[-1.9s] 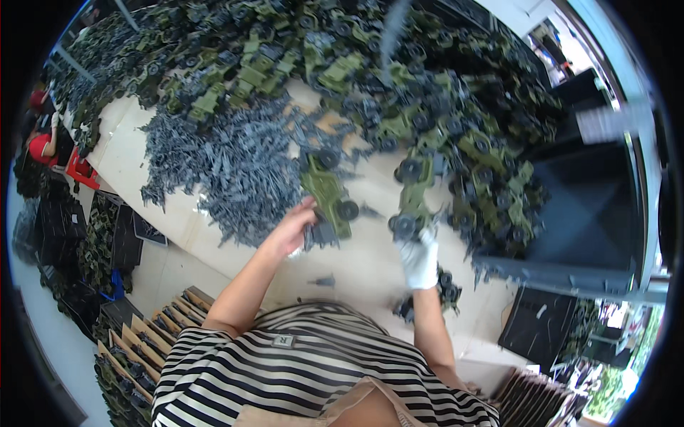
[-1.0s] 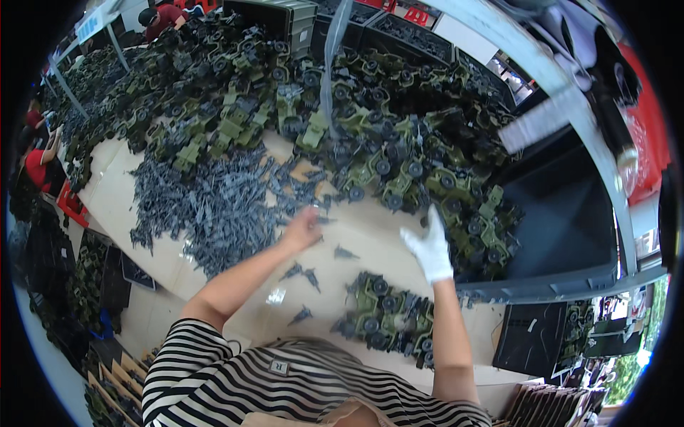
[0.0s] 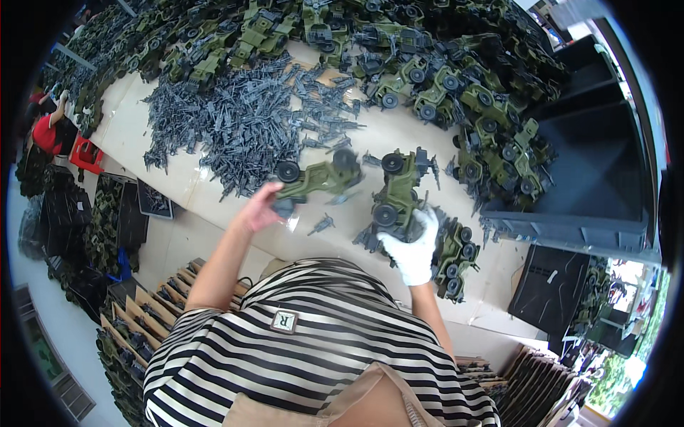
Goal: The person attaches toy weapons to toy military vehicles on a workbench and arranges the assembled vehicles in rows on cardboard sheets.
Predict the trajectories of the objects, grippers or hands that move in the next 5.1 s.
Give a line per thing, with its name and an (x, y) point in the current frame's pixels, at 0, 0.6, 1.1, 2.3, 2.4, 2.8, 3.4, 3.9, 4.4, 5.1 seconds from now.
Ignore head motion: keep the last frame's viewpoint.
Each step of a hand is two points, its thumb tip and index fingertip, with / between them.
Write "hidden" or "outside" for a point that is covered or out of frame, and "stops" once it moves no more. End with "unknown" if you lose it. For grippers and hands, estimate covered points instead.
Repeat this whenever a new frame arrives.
green toy military jeep: (401, 192) (422, 225) (421, 212) (344, 218) (344, 218) (341, 201) (374, 161) (313, 130) (335, 175) (355, 237)
green toy military jeep: hidden hidden hidden (298, 212) (297, 212) (262, 221) (288, 213) (218, 185) (265, 203) (335, 220)
left hand: (276, 183)/(293, 186) (312, 41)/(299, 44) (403, 57)/(424, 39) (306, 204)/(285, 175) (305, 211)/(283, 177) (266, 221)/(245, 184) (294, 227)/(281, 189) (224, 194)/(204, 164) (272, 206)/(250, 172) (335, 219)/(327, 187)
right hand: (378, 238)/(418, 213) (401, 260)/(437, 247) (398, 257)/(437, 237) (345, 261)/(361, 229) (343, 259)/(360, 226) (338, 240)/(353, 219) (343, 189)/(369, 178) (296, 173)/(317, 155) (309, 210)/(337, 194) (340, 271)/(360, 251)

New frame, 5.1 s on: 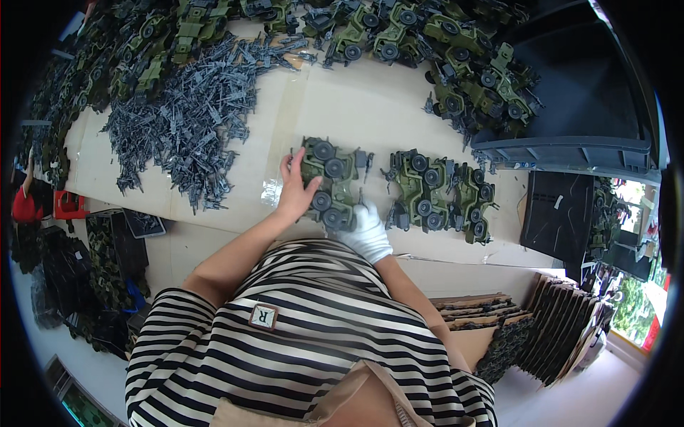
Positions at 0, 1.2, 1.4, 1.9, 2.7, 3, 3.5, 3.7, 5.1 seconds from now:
green toy military jeep: (409, 187) (409, 187) (409, 187) (409, 187) (409, 187) (408, 182) (395, 191) (415, 204) (469, 371)
green toy military jeep: (435, 194) (435, 194) (435, 194) (435, 194) (435, 194) (434, 188) (420, 184) (441, 200) (464, 380)
green toy military jeep: (346, 192) (328, 174) stops
green toy military jeep: (318, 178) (299, 158) stops
green toy military jeep: hidden (347, 78) (348, 89) (359, 88) (363, 90) (367, 92) (352, 77) (360, 126) (499, 331)
green toy military jeep: hidden (396, 91) (390, 104) (401, 112) (389, 105) (392, 111) (387, 90) (380, 141) (491, 344)
left hand: (320, 177)/(303, 147) (329, 93)/(314, 87) (335, 112)/(320, 101) (356, 102)/(344, 87) (384, 113)/(358, 88) (386, 112)/(362, 90) (369, 91)/(340, 80) (350, 127)/(342, 108) (493, 337)/(498, 326)
right hand: (338, 231)/(354, 205) (401, 104)/(395, 103) (415, 112)/(412, 117) (402, 125)/(402, 120) (445, 177)/(462, 173) (413, 189)/(445, 175) (404, 193)/(435, 169) (434, 206)/(450, 187) (470, 378)/(459, 382)

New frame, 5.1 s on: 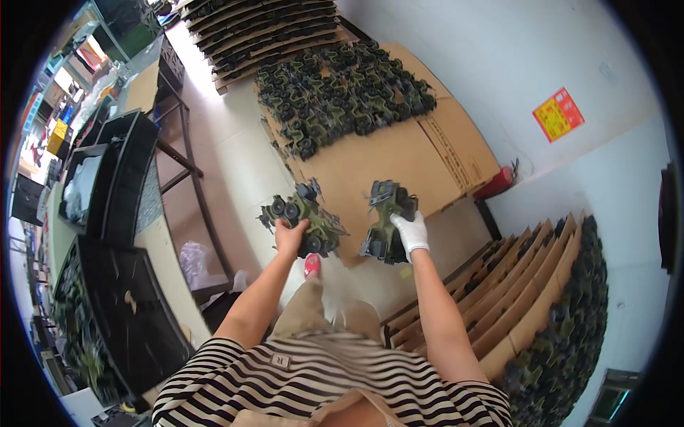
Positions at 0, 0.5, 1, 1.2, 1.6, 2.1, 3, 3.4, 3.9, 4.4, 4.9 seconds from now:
green toy military jeep: (383, 219) (377, 157) (372, 159) stops
green toy military jeep: (402, 216) (390, 148) (385, 150) stops
pair of green toy military jeeps: outside outside outside outside outside outside outside outside (235, 393) (402, 226) (490, 203)
green toy military jeep: outside outside outside outside outside outside outside outside outside (302, 230) (439, 173)
green toy military jeep: outside outside outside outside outside outside outside outside outside (275, 232) (421, 170)
green toy military jeep: (291, 222) (327, 179) (328, 179) (329, 180) (332, 175) stops
green toy military jeep: (317, 219) (345, 172) (345, 172) (345, 172) (350, 169) stops
left hand: (306, 221)/(287, 222) (345, 180)/(328, 179) (345, 180)/(330, 179) (349, 179)/(332, 178) (296, 220)/(286, 214) (230, 348)/(229, 347) outside outside outside (285, 235)/(264, 232) (437, 175)/(420, 168)
right hand: (393, 216)/(410, 211) (380, 150)/(398, 139) (379, 152)/(393, 134) (376, 153)/(392, 139) (394, 239)/(407, 231) (334, 239)/(341, 237) outside outside (233, 399)/(210, 364) (406, 221)/(425, 202) (492, 205)/(509, 199)

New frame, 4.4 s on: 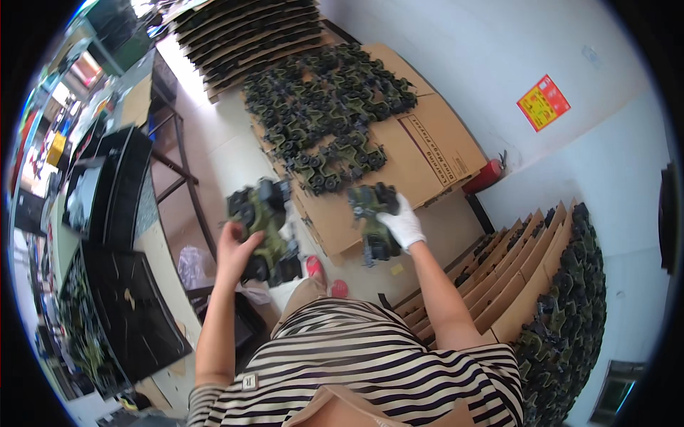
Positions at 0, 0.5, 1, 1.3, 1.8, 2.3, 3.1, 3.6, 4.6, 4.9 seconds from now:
pair of green toy military jeeps: (377, 220) (468, 191) (439, 128) (419, 120) (422, 124) (415, 132) hidden hidden hidden hidden
green toy military jeep: (276, 228) (415, 162) (413, 135) (395, 133) (401, 137) hidden hidden hidden hidden hidden
green toy military jeep: (251, 232) (395, 160) (398, 135) (380, 133) (386, 139) hidden hidden hidden hidden hidden
left hand: (261, 234)/(243, 232) (411, 167)/(395, 163) (407, 143)/(395, 143) (391, 142)/(377, 143) (396, 153)/(383, 148) (315, 257)/(305, 261) (327, 388)/(327, 385) (346, 425)/(346, 423) outside outside
right hand: (379, 215)/(399, 195) (471, 194)/(489, 186) (438, 128)/(445, 121) (417, 120)/(423, 112) (444, 123)/(448, 129) (444, 173)/(445, 175) (242, 271)/(250, 266) outside outside outside

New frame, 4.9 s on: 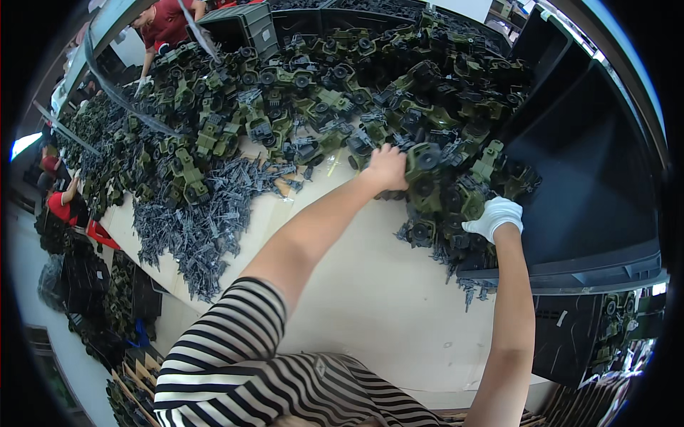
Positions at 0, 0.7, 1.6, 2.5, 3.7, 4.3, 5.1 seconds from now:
green toy military jeep: (423, 175) (331, 302) (431, 333) (433, 343) (423, 344) stops
green toy military jeep: (470, 200) (445, 225) (450, 338) (448, 352) (445, 344) stops
green toy military jeep: hidden hidden hidden hidden (343, 259) (342, 287) (342, 287)
green toy military jeep: hidden hidden hidden hidden (380, 270) (375, 284) (375, 284)
green toy military jeep: hidden hidden hidden hidden (436, 249) (425, 270) (435, 234)
left hand: (403, 186)/(398, 162) (342, 312)/(334, 300) (432, 338)/(426, 324) (419, 351)/(425, 342) (335, 273)/(332, 256) (337, 233)/(324, 219) (256, 269)/(254, 255)
right hand: (466, 227)/(493, 217) (463, 249)/(467, 242) (451, 349)/(458, 349) (441, 363)/(449, 360) (376, 298)/(399, 270) (428, 292)/(432, 258) (447, 251)/(449, 240)

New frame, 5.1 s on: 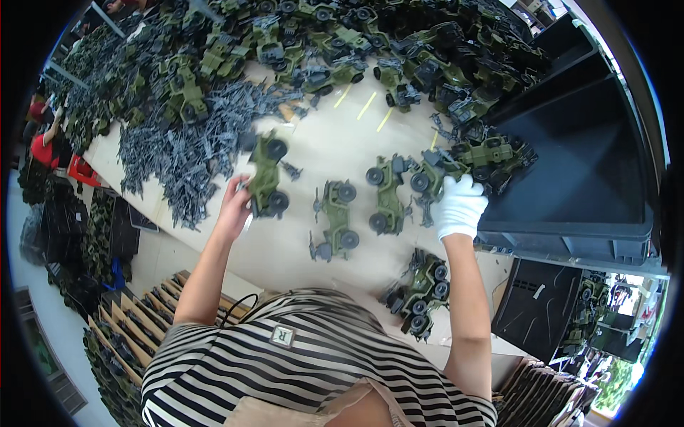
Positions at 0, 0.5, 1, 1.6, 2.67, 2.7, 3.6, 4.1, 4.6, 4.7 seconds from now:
green toy military jeep: (413, 290) (413, 290) (413, 290) (413, 290) (413, 290) (413, 290) (414, 284) (415, 281) (417, 301) (417, 307)
green toy military jeep: (431, 295) (431, 295) (431, 295) (431, 295) (431, 295) (431, 295) (431, 295) (433, 289) (434, 308) (436, 316)
green toy military jeep: (337, 219) (337, 219) (337, 219) (343, 215) (323, 210) stops
green toy military jeep: (388, 195) (388, 195) (388, 195) (366, 227) (346, 227) stops
green toy military jeep: (265, 175) (245, 233) (242, 232) (238, 237) (238, 237) (238, 237) (238, 237) (238, 237) hidden hidden
green toy military jeep: (438, 179) (299, 235) (261, 243) (264, 249) (264, 249) (264, 249) (264, 249) (264, 249) (264, 249) hidden
green toy military jeep: (337, 75) (337, 75) (337, 75) (337, 75) (341, 80) (343, 85) (345, 128) (302, 98) (258, 172) (269, 199)
green toy military jeep: hidden hidden hidden (454, 184) (415, 158) (410, 157) (366, 142) (325, 111) (270, 192) (281, 219)
left hand: (249, 191)/(249, 177) (235, 252)/(233, 235) (230, 248)/(226, 230) (342, 241)/(322, 203) (322, 92)/(318, 74) (327, 94)/(320, 81) (367, 142)/(344, 123) (314, 107)/(302, 102) (251, 182)/(243, 162) (277, 216)/(265, 178)
right hand: (446, 198)/(450, 188) (293, 244)/(313, 230) (265, 252)/(280, 236) (372, 241)/(377, 232) (440, 176)/(427, 172) (433, 174)/(419, 170) (385, 163)/(399, 149) (423, 291)/(450, 297) (422, 297)/(445, 287) (422, 308)/(447, 299)

